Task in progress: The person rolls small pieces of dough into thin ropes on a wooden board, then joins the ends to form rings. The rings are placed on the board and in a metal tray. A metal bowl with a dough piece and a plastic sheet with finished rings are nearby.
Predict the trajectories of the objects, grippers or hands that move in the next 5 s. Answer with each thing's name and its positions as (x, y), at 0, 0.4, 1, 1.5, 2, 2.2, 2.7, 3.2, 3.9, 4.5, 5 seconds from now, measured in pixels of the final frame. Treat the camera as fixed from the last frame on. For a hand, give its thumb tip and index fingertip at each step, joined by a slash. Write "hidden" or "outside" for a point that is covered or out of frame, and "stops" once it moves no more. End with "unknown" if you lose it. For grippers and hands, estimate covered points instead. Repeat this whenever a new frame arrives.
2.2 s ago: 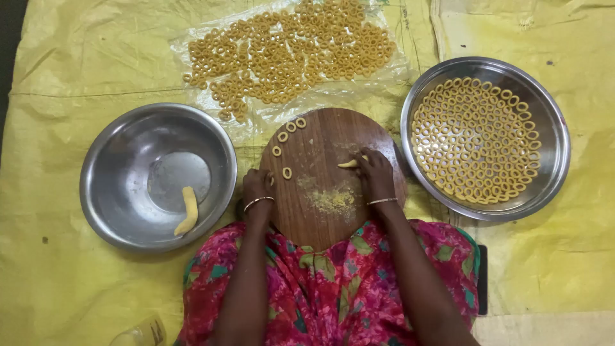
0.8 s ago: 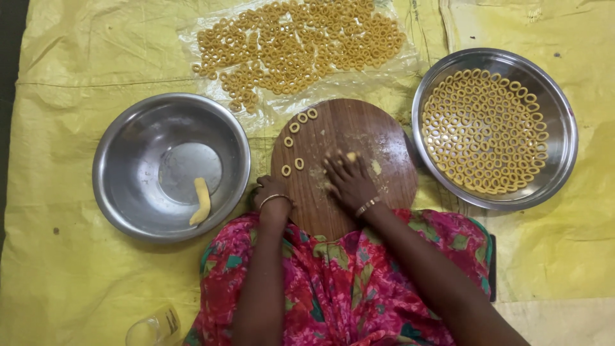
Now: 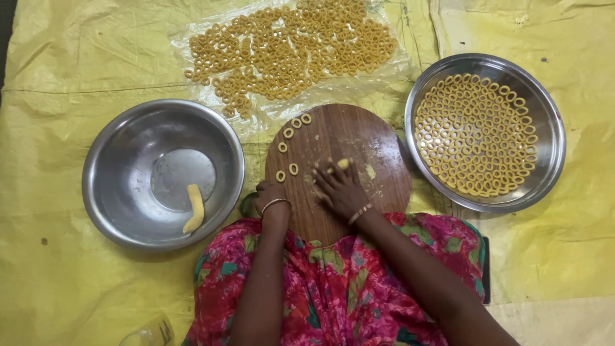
yellow dough rope: (340, 166) (334, 160) (328, 161) (338, 161) (343, 173) (332, 164) (339, 169) (350, 181) (343, 172) (343, 163) (347, 160)
right hand: (318, 196)/(313, 171) (319, 172)/(314, 148) (322, 168)/(325, 143) (327, 174)/(332, 149) (339, 196)/(342, 168) (331, 166)/(335, 139) (335, 183)/(341, 156) (359, 200)/(353, 183) (343, 187)/(350, 159) (342, 167)/(351, 140) (347, 163)/(356, 134)

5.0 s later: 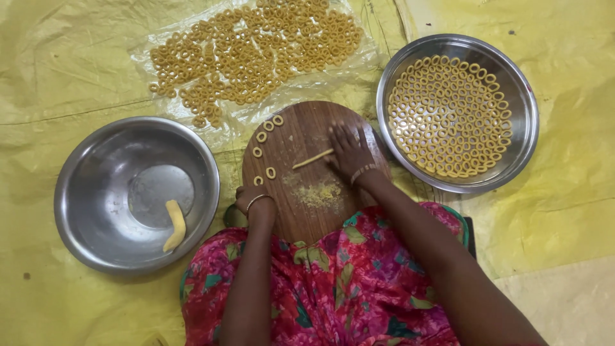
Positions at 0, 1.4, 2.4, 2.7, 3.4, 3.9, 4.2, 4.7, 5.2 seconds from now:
yellow dough rope: (324, 155) (334, 165) (337, 163) (336, 164) (338, 159) (342, 157) (354, 153) stops
left hand: (264, 208)/(252, 196) (259, 201)/(248, 194) (254, 196)/(246, 190) (292, 180)/(292, 172) (307, 165)/(306, 167) (307, 163)/(306, 163) (309, 162)/(309, 162) (315, 164)/(315, 162) (315, 167)/(313, 161)
right hand: (324, 158)/(330, 128) (342, 176)/(339, 156) (307, 186)/(308, 160) (339, 172)/(334, 167) (315, 186)/(320, 172) (329, 169)/(324, 164) (331, 164)/(330, 159) (327, 165)/(325, 162) (326, 169)/(321, 158)

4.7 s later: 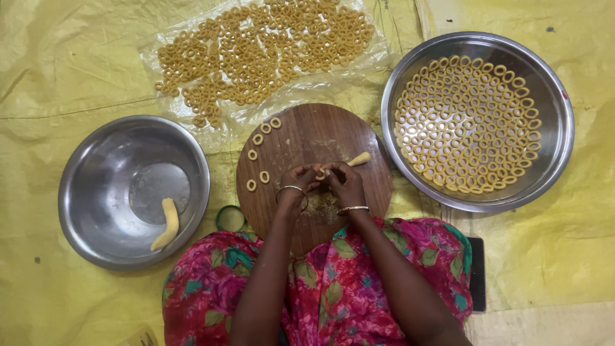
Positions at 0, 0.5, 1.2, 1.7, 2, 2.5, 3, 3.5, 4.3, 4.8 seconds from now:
yellow dough rope: (357, 161) (357, 161) (357, 161) (357, 161) (357, 161) (336, 168) (335, 168) (336, 167) (315, 181) (322, 174)
small dough ring: (321, 174) (316, 174) (301, 167) (318, 170) (317, 174) (279, 155) (262, 157) stops
left hand: (317, 169)/(318, 167) (314, 174)/(312, 167) (299, 165)/(298, 160) (316, 168)/(315, 165) (315, 169)/(314, 170) (271, 155)/(272, 152) (257, 166)/(257, 156) (253, 163)/(252, 151) (286, 190)/(289, 184) (279, 199)/(280, 190)
right hand: (326, 172)/(325, 169) (324, 177)/(319, 165) (321, 171)/(321, 165) (324, 167)/(325, 160) (323, 168)/(325, 158) (346, 154)/(345, 148) (355, 159)/(350, 151) (355, 169)/(351, 150) (335, 191)/(330, 173) (318, 200)/(315, 170)

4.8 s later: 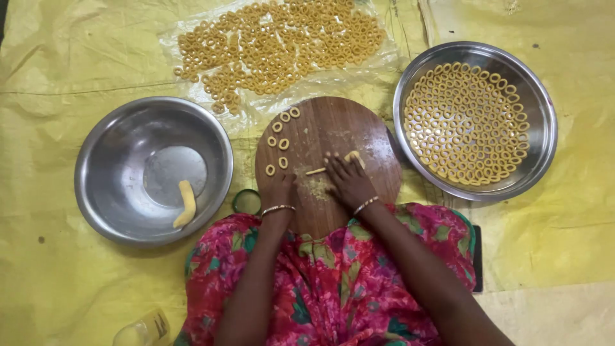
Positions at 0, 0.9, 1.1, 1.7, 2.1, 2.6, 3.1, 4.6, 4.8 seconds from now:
yellow dough rope: (332, 166) (338, 168) (336, 167) (339, 168) (336, 165) (335, 155) (341, 156) (324, 175) (316, 170)
left hand: (294, 186)/(294, 178) (291, 185)/(291, 178) (293, 184)/(293, 178) (294, 186)/(294, 180) (294, 187)/(294, 184) (294, 189)/(295, 183) (299, 188)/(302, 180) (291, 189)/(285, 183) (285, 184)/(280, 174)
right hand: (328, 189)/(327, 161) (337, 190)/(341, 162) (336, 188)/(340, 159) (342, 189)/(346, 162) (338, 180)/(343, 153) (338, 160)/(343, 134) (345, 166)/(350, 137) (332, 197)/(331, 168) (321, 177)/(320, 151)

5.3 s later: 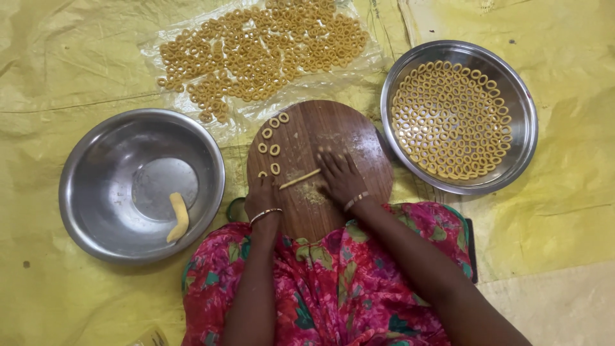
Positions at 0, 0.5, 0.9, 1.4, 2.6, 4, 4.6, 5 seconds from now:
yellow dough rope: (313, 173) (320, 182) (315, 170) (314, 168) (321, 178) (326, 174) (322, 169) (318, 161)
right hand: (319, 187)/(320, 157) (333, 203)/(333, 175) (321, 177)/(323, 149) (321, 166)/(323, 139) (340, 187)/(344, 159) (361, 169)/(357, 150) (343, 182)/(342, 156) (340, 159)/(342, 133)

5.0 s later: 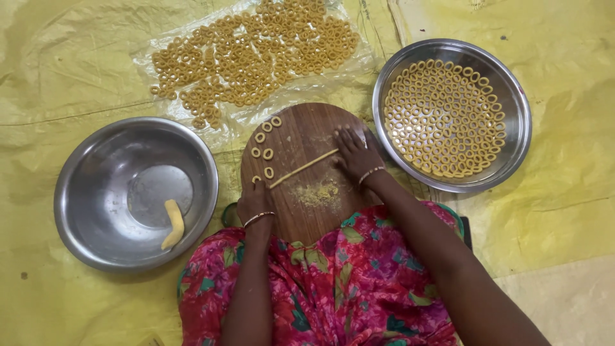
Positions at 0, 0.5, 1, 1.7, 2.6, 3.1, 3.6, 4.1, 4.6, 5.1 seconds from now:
yellow dough rope: (313, 162) (320, 176) (319, 162) (308, 153) (313, 149) (317, 149) (328, 137) stops
small dough ring: hidden hidden hidden hidden hidden hidden (293, 173) (293, 175) (280, 174) (292, 174)
left hand: (267, 188)/(262, 186) (267, 191)/(266, 183) (278, 189)/(278, 179) (288, 187)/(289, 186) (286, 175)/(289, 172) (285, 168)/(289, 169) (290, 172)/(288, 170) (291, 174)/(287, 171) (277, 171)/(276, 169) (285, 171)/(285, 169)
right hand: (335, 160)/(337, 134) (344, 187)/(348, 161) (356, 157)/(352, 147) (303, 201)/(305, 183) (306, 169)/(305, 164) (301, 172)/(301, 166) (304, 167)/(300, 161) (301, 177)/(299, 169) (297, 174)/(296, 165) (298, 171)/(295, 167)

